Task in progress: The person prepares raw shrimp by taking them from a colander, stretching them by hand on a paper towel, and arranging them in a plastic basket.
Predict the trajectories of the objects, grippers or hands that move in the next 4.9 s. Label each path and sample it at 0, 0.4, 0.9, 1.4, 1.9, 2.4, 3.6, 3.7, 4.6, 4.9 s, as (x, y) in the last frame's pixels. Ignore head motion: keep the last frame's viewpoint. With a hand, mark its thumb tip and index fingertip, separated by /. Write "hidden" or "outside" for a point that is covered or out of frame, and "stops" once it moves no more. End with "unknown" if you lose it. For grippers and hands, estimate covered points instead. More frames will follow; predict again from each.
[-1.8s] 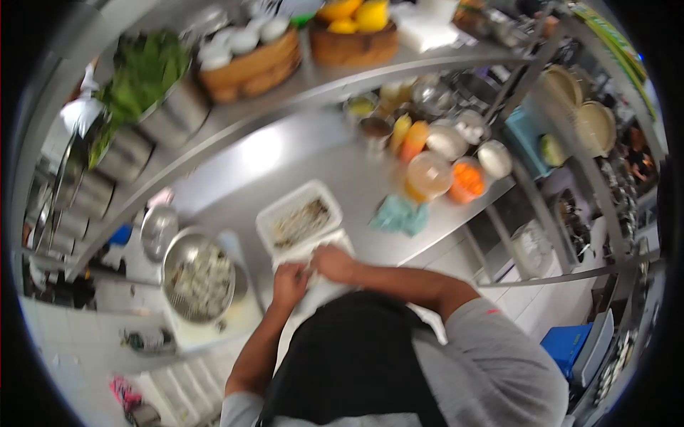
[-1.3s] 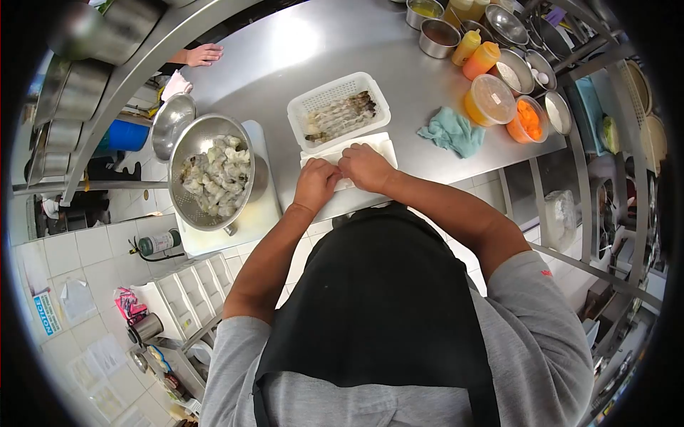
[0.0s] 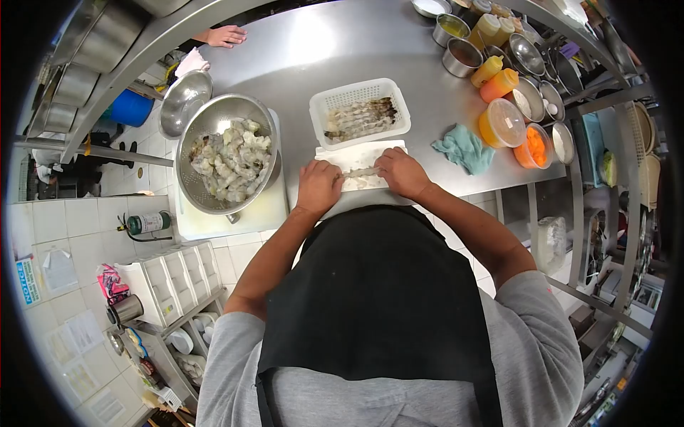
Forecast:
raw peeled shrimp: (360, 172) (359, 174) (352, 174) (350, 174) (361, 172) (353, 111) hidden hidden hidden hidden
left hand: (341, 181)/(338, 175) (373, 179)/(375, 167) (336, 182)/(336, 175) (334, 181)/(335, 174) (336, 178)/(338, 175) (331, 128)/(334, 128) (152, 144)/(151, 136) (170, 153)/(167, 144) (216, 165)/(225, 150) (176, 153)/(180, 141)
right hand: (381, 177)/(379, 168) (385, 174)/(384, 170) (372, 179)/(372, 171) (367, 178)/(366, 172) (388, 170)/(384, 163) (383, 112)/(375, 111) (368, 107)/(360, 96) (379, 106)/(371, 94) (401, 146)/(396, 135) (394, 148)/(389, 138)

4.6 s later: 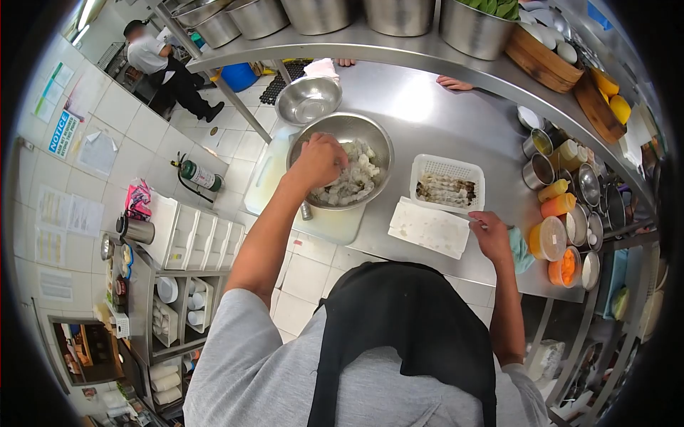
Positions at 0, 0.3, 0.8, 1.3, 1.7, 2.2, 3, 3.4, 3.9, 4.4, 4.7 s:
raw peeled shrimp: hidden hidden hidden (310, 130) (410, 141) (450, 196) (432, 230) (436, 233) (435, 233) (441, 232) (441, 233)
left hand: (330, 165)/(343, 158) (301, 135)/(309, 127) (315, 145)/(325, 139) (319, 130)/(319, 126) (389, 127)/(395, 121) (435, 193)/(446, 202) (422, 233)/(425, 226) (432, 236)/(434, 228) (432, 234)/(432, 233) (439, 237)/(441, 231) (437, 236)/(440, 229)
right hand: (472, 224)/(472, 214) (468, 224)/(467, 214) (467, 229)/(466, 220) (465, 230)/(464, 220) (449, 169)/(431, 169) (469, 201)/(461, 189) (439, 239)/(437, 227) (440, 238)/(440, 231) (440, 237)/(440, 235) (448, 238)/(447, 236) (448, 239)/(448, 236)

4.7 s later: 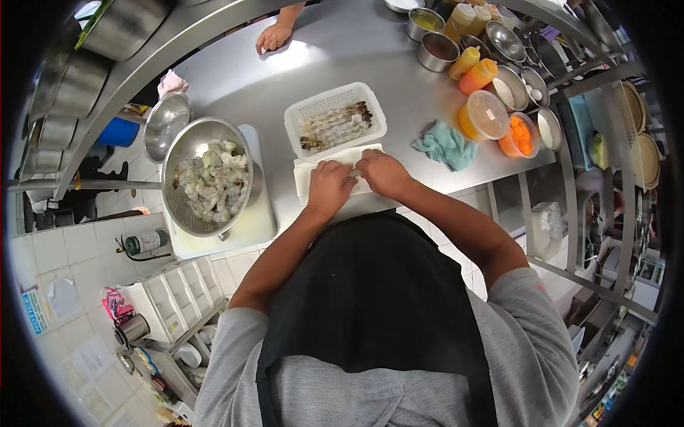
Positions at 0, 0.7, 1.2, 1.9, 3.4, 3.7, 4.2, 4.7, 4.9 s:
raw peeled shrimp: (354, 173) (332, 180) (336, 183) (332, 177) (353, 174) (356, 172) (362, 173) (338, 181) (337, 182)
left hand: (351, 179)/(350, 171) (329, 183)/(329, 182) (333, 187)/(332, 185) (327, 183)/(328, 181) (351, 179)/(351, 177) (354, 177)/(354, 172) (363, 179)/(362, 174) (325, 189)/(324, 184) (323, 189)/(323, 184)
right hand: (365, 175)/(363, 172) (338, 182)/(340, 182) (341, 183)/(341, 182) (339, 181)/(339, 179) (360, 177)/(360, 175) (366, 177)/(365, 172) (374, 176)/(372, 174) (354, 180)/(356, 178) (352, 179)/(354, 178)

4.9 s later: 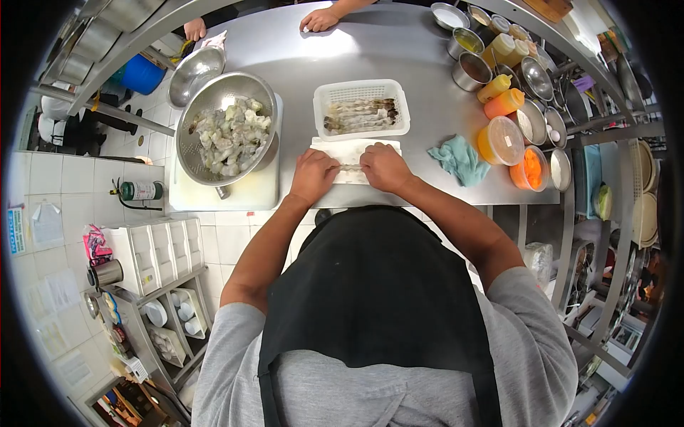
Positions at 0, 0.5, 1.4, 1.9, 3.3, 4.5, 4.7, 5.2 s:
raw peeled shrimp: (349, 168) (357, 169) (358, 105) (355, 105) hidden hidden hidden hidden
left hand: (335, 171)/(336, 166) (336, 173)/(337, 171) (339, 112)/(342, 111) (331, 116)/(340, 116) (204, 130)/(204, 111) (248, 155)/(254, 146) (247, 154)/(254, 144) (253, 151)/(253, 147)
right hand: (365, 168)/(367, 168) (378, 172)/(376, 166) (378, 110)/(368, 106) (381, 112)/(371, 110) (371, 134)/(364, 125) (377, 155)/(373, 145) (380, 156)/(376, 146) (377, 162)/(374, 151)

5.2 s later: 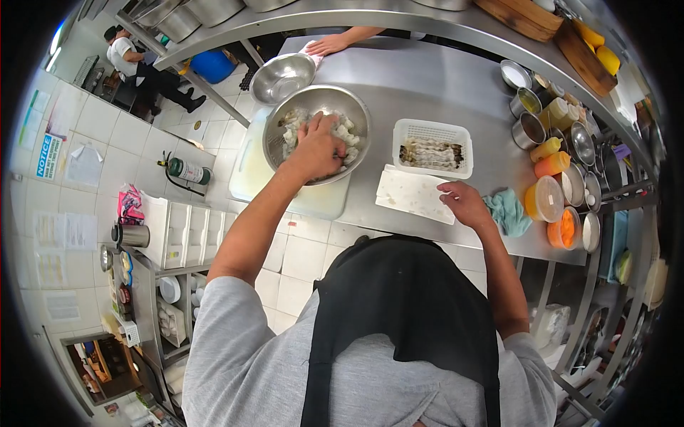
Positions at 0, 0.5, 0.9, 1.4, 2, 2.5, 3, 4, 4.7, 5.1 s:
raw peeled shrimp: hidden (326, 153) (307, 126) (433, 164) (415, 194) (428, 198) (429, 195) (416, 196) (413, 195) (409, 197)
left hand: (337, 162)/(337, 158) (321, 153)/(321, 145) (307, 121)/(305, 115) (415, 161)/(405, 138) (401, 195)/(402, 188) (424, 203)/(425, 198) (423, 200)/(425, 194) (413, 199)/(416, 193) (405, 198)/(407, 195) (404, 198)/(406, 195)
right hand: (442, 198)/(440, 188) (451, 203)/(449, 195) (430, 189)/(426, 173) (434, 172)/(434, 162) (427, 202)/(428, 190) (433, 203)/(433, 201) (436, 204)/(436, 198) (424, 202)/(424, 198) (418, 201)/(419, 198) (413, 200)/(415, 199)

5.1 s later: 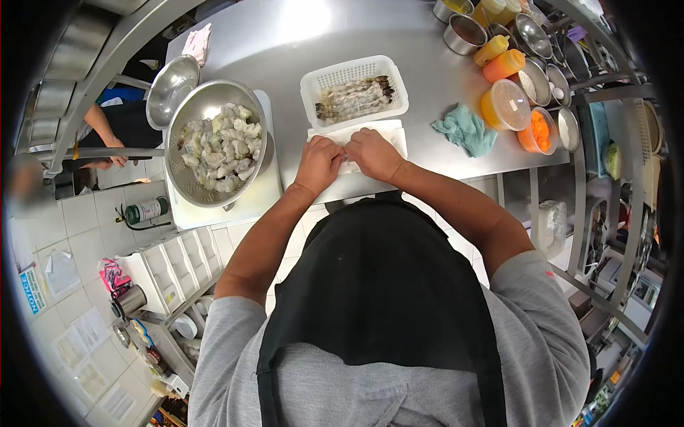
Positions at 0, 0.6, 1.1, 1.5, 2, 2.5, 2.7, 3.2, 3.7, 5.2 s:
raw peeled shrimp: (345, 156) (338, 158) (353, 150) (360, 153) (367, 153) (359, 153) (346, 156) (345, 156) (344, 155) (343, 88)
left hand: (341, 158)/(342, 156) (331, 164)/(332, 160) (328, 163)/(327, 163) (348, 167)/(345, 155) (376, 156)/(372, 148) (342, 163)/(340, 156) (332, 164)/(332, 160) (331, 164)/(331, 159) (332, 163)/(331, 158) (320, 100)/(322, 97)
right hand: (351, 158)/(353, 155) (343, 161)/(344, 157) (342, 162)/(341, 161) (378, 157)/(374, 147) (382, 151)/(383, 150) (379, 156)/(381, 150) (363, 159)/(365, 154) (363, 158)/(361, 151) (360, 159)/(360, 152) (372, 81)/(365, 79)

